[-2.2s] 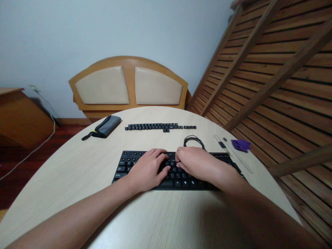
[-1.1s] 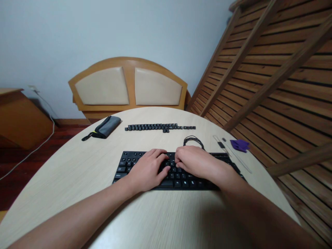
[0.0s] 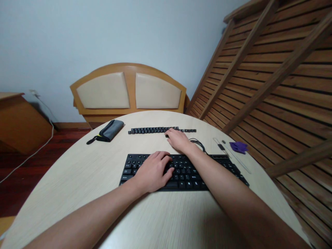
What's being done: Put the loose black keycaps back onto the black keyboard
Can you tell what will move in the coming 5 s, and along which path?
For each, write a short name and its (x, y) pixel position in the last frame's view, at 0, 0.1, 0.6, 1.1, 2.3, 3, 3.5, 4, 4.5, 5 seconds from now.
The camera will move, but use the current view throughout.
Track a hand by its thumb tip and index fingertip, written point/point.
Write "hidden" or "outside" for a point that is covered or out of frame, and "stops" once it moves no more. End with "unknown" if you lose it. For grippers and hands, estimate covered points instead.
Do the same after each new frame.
black keycap: (167, 136) (167, 137) (174, 143) (183, 155) (185, 164) stops
right hand: (168, 138)/(165, 135) (169, 140)/(166, 136) (176, 144)/(172, 143) (183, 156)/(179, 156) (187, 165)/(183, 164) (187, 165)/(183, 168) (186, 166)/(185, 167) (187, 166)/(185, 168) (181, 148)/(176, 143) (180, 149)/(176, 149)

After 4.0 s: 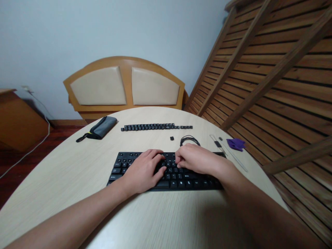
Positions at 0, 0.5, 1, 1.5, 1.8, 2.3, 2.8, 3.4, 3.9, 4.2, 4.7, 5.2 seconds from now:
black keycap: (172, 138) (172, 138) (173, 141) (176, 143) (180, 156) (182, 162) (183, 163) (183, 164) hidden hidden hidden (183, 163)
left hand: (165, 167)/(166, 161) (166, 167)/(166, 161) (165, 167)/(166, 161) (165, 167)/(166, 160) (166, 167)/(166, 161) (166, 167)/(166, 161) (166, 167)/(166, 160) (165, 167)/(166, 161) (165, 167)/(166, 161) (165, 167)/(166, 160) (166, 167)/(167, 161) (120, 132)/(122, 130)
right hand: (180, 164)/(178, 166) (175, 145)/(171, 140) (174, 146)/(171, 146) (178, 145)/(175, 142) (183, 158)/(178, 158) (185, 164)/(180, 163) (185, 166)/(181, 164) (186, 167)/(180, 164) (185, 167)/(182, 162) (185, 167)/(182, 163) (183, 166)/(180, 163) (171, 149)/(171, 151)

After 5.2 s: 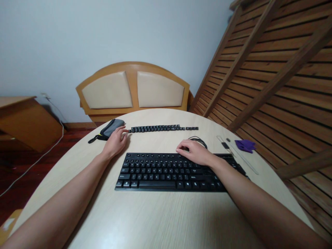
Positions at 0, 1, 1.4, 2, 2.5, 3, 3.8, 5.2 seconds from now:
black keycap: (129, 131) (130, 140) (129, 147) (127, 148) (126, 150) (127, 158) stops
left hand: (128, 134)/(129, 132) (130, 141)/(129, 139) (129, 148)/(130, 147) (128, 148)/(131, 148) (126, 152)/(128, 150) (126, 159)/(130, 159) (127, 158)/(128, 158) (130, 158)/(128, 157)

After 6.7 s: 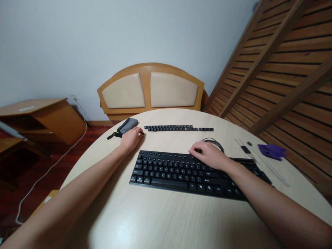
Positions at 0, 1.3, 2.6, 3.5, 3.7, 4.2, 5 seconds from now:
black keycap: (143, 133) (147, 142) (146, 156) stops
left hand: (143, 135)/(143, 134) (147, 143)/(148, 144) (144, 157)/(145, 156) stops

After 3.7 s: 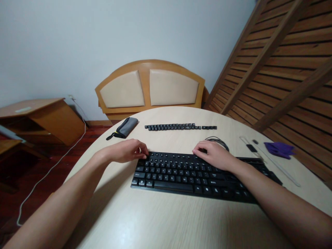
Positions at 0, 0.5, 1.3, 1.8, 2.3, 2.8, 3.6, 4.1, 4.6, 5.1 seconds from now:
black keycap: (150, 129) (150, 129) (150, 129) (150, 129) (150, 129) (150, 130) (149, 133) (148, 135) stops
left hand: (146, 157)/(148, 158) (143, 158)/(146, 157) (145, 157)/(147, 158) (144, 159)/(148, 159) (147, 139)/(148, 131) (146, 139)/(150, 130) (148, 137)/(151, 132) (148, 136)/(150, 135) stops

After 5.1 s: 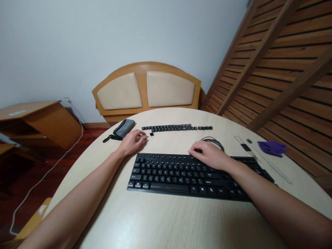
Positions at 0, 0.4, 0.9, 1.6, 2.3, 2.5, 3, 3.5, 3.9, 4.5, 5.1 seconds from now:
black keycap: (144, 137) (144, 138) (143, 137) (149, 157) (148, 159) stops
left hand: (146, 137)/(146, 136) (144, 138)/(146, 139) (144, 140)/(145, 138) (148, 159)/(150, 158) (146, 160)/(148, 159) (146, 161)/(148, 159) (149, 162)/(149, 162) (149, 163)/(148, 163) (151, 138)/(152, 136) (151, 140)/(153, 135) (150, 141)/(151, 141)

